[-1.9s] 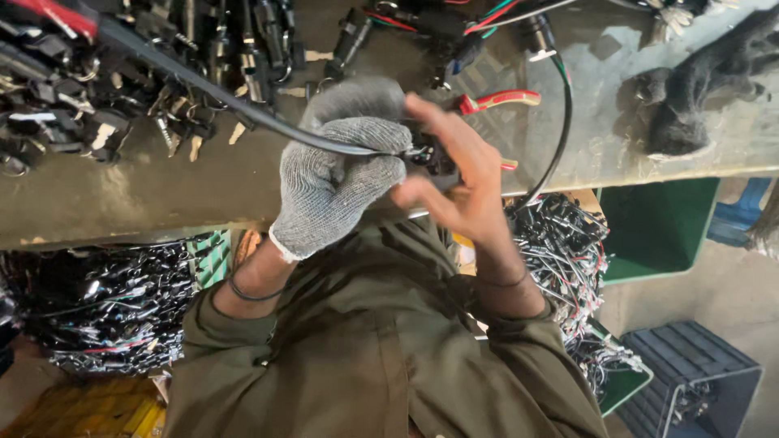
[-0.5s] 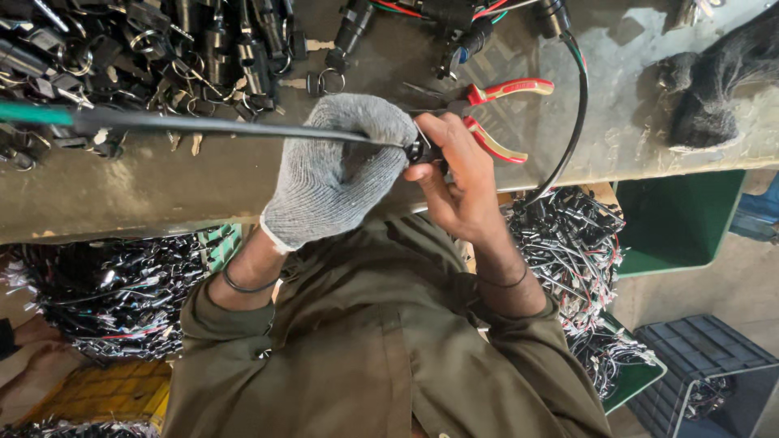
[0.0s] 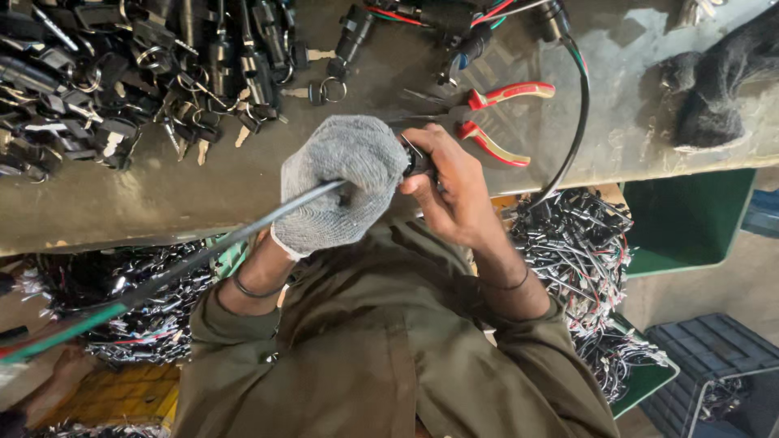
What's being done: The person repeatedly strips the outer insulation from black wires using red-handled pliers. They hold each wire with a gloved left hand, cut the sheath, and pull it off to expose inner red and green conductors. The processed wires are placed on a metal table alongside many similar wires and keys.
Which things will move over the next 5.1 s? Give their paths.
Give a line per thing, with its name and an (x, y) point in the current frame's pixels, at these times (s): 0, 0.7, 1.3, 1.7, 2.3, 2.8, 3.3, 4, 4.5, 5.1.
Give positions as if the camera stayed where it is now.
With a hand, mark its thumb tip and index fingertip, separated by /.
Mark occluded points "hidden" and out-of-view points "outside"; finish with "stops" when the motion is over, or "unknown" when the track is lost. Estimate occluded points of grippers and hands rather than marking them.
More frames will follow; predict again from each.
red-handled pliers: (470, 114) (470, 114) (470, 114) (470, 114) (470, 114) (470, 114) (470, 114) (472, 115) (471, 153) (440, 156)
key switch with black cable: (286, 209) (304, 151) (317, 171) (301, 147) (311, 119) (406, 99) (343, 140) (383, 80) (475, 117) (465, 137)
left hand: (398, 180)/(385, 177) (400, 163)/(369, 109) (403, 179)/(366, 114) (410, 173)/(398, 139) (398, 173)/(382, 106) (416, 188)/(405, 136) (399, 248)/(415, 217) (359, 130)/(380, 93) (397, 173)/(418, 145) (407, 217)/(396, 123)
right hand: (398, 180)/(405, 139) (400, 168)/(414, 120) (424, 184)/(411, 139) (404, 181)/(410, 136) (405, 175)/(411, 134) (424, 166)/(404, 170) (430, 223)/(395, 186) (421, 159)/(485, 89) (435, 152)/(438, 137) (400, 163)/(433, 140)

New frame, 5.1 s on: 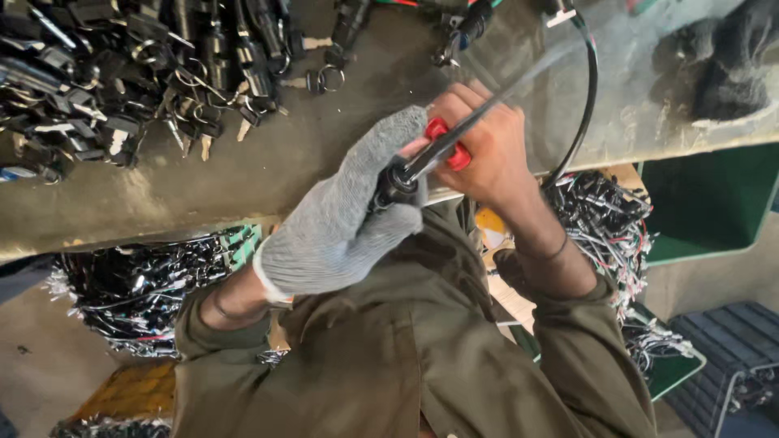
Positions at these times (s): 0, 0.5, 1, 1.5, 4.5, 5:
red-handled pliers: (446, 144) (447, 155) (450, 156) (452, 168) (461, 92) (461, 92)
key switch with black cable: (469, 122) (465, 107) (463, 102) (479, 116) outside outside
left hand: (413, 206)/(398, 110) (429, 191)/(396, 114) (430, 185)/(395, 109) (407, 185)/(414, 133) (384, 96)/(393, 45) (434, 172)/(458, 138)
right hand: (406, 153)/(438, 129) (437, 154)/(443, 130) (438, 162)/(439, 128) (438, 168)/(454, 141) unknown

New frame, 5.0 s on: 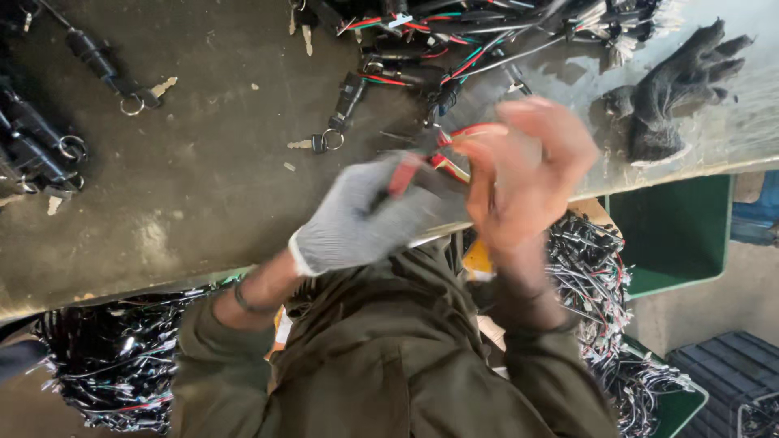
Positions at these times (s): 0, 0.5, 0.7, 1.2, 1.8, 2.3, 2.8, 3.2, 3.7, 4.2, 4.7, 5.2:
red-handled pliers: (439, 146) (439, 146) (439, 146) (439, 146) (439, 146) (439, 146) (439, 146) (439, 146) (439, 146) (452, 160) (424, 186) (408, 192)
key switch with black cable: (420, 180) (347, 269) (340, 221) (474, 269) (373, 134) (317, 187) (370, 147) (357, 142) (361, 136) (364, 128) (442, 162) (416, 146)
left hand: (423, 213)/(441, 184) (374, 189)/(390, 172) (262, 179)/(291, 160) (475, 289)/(481, 279) (378, 186)/(382, 161) (409, 209)/(388, 183) (411, 195)/(396, 150) (403, 226)/(415, 186) (401, 206)/(406, 190) (363, 191)/(371, 177) (377, 209)/(385, 161) (393, 225)/(363, 157)
right hand: (455, 170)/(461, 157) (354, 270)/(346, 242) (360, 231)/(357, 213) (719, 200)/(609, 259) (402, 203)/(399, 183) (418, 202)/(413, 166) (422, 201)/(414, 175) (408, 214)/(385, 198) (414, 206)/(405, 173) (437, 182)/(475, 145) (406, 185)/(422, 164) (409, 203)/(408, 181)

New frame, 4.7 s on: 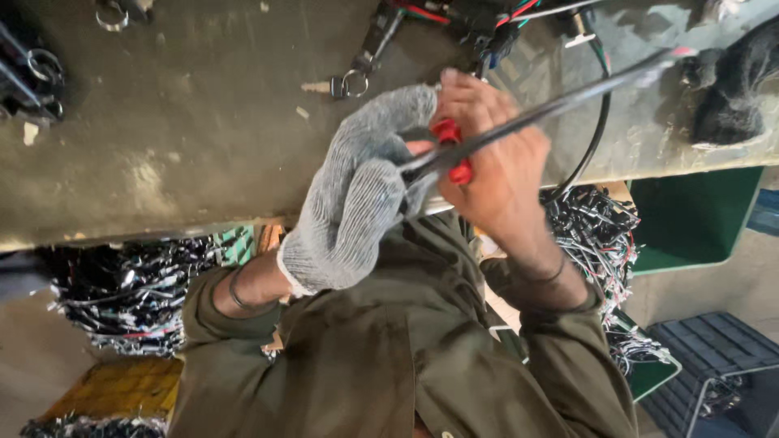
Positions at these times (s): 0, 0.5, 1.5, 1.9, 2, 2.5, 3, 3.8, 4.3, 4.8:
red-handled pliers: (452, 150) (432, 152) (428, 171) (431, 167) (428, 159) (460, 114) stops
key switch with black cable: (493, 134) (460, 108) (473, 118) (410, 177) (454, 114) (275, 73) (77, 27) stops
key switch with black cable: (606, 95) (606, 95) (606, 95) (606, 95) (606, 95) (620, 91) (551, 210) (484, 167) (415, 134) (543, 261)
left hand: (399, 173)/(411, 115) (411, 188)/(388, 110) (396, 193)/(396, 121) (408, 201)/(411, 120) (401, 178)/(394, 113) (244, 118)/(195, 64) (510, 221)/(518, 126) (450, 182)/(463, 127) (420, 180)/(445, 131) (499, 252)/(503, 219)
right hand: (428, 144)/(450, 121) (428, 162)/(431, 139) (409, 167)/(419, 142) (409, 170)/(426, 147) (411, 160)/(430, 139) (598, 63)/(623, 55) (573, 177)/(587, 180) (475, 195)/(473, 188) (478, 191)/(482, 136) outside/(765, 253)

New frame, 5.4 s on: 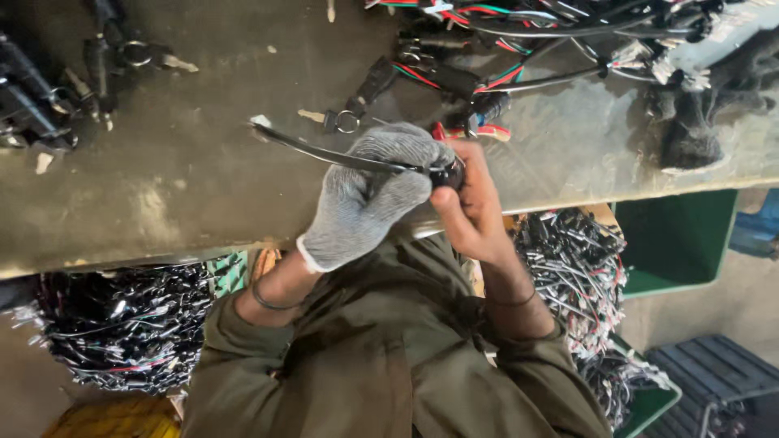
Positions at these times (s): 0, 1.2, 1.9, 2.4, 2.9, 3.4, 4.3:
red-handled pliers: (453, 134) (453, 134) (453, 134) (445, 139) (444, 167) (429, 181) (421, 195)
key switch with black cable: (359, 162) (391, 107) (360, 128) (363, 104) (471, 140) (442, 127) (398, 209)
left hand: (425, 178)/(419, 145) (426, 204)/(421, 162) (411, 203)/(415, 195) (354, 170)/(365, 148) (391, 196)/(408, 143) (404, 218)/(381, 140) (396, 238)/(394, 158)
right hand: (439, 185)/(442, 150) (439, 188)/(421, 183) (416, 213)/(410, 166) (417, 159)/(461, 116) (427, 174)/(445, 157) (419, 183)/(419, 158) (395, 200)/(413, 167)

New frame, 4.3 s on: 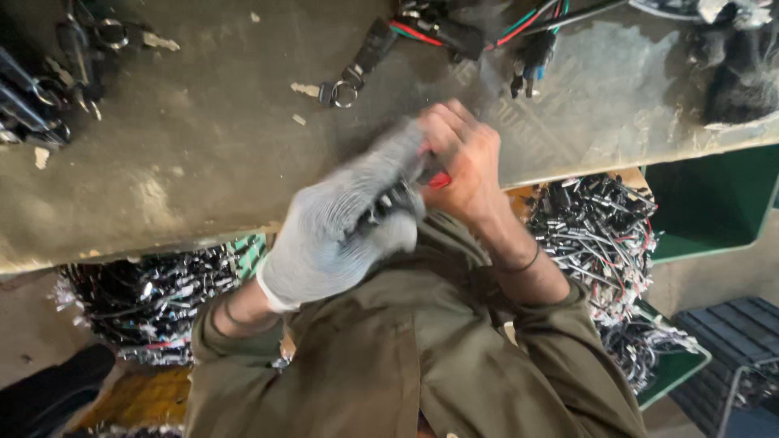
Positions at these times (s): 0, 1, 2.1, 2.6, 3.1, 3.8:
red-handled pliers: (431, 168) (428, 120) stops
key switch with black cable: (402, 189) (114, 62) stops
key switch with black cable: hidden hidden (380, 182) (533, 257) (394, 86) (321, 133)
left hand: (406, 216)/(399, 131) (363, 122)/(329, 45) (321, 147)/(344, 120) (495, 271)/(493, 258) (394, 156)/(413, 128) (427, 173)/(400, 132)
right hand: (405, 174)/(422, 138) (485, 19)/outside (370, 196)/(373, 174) outside/(717, 259) (421, 151)/(399, 100) (447, 155)/(439, 124)

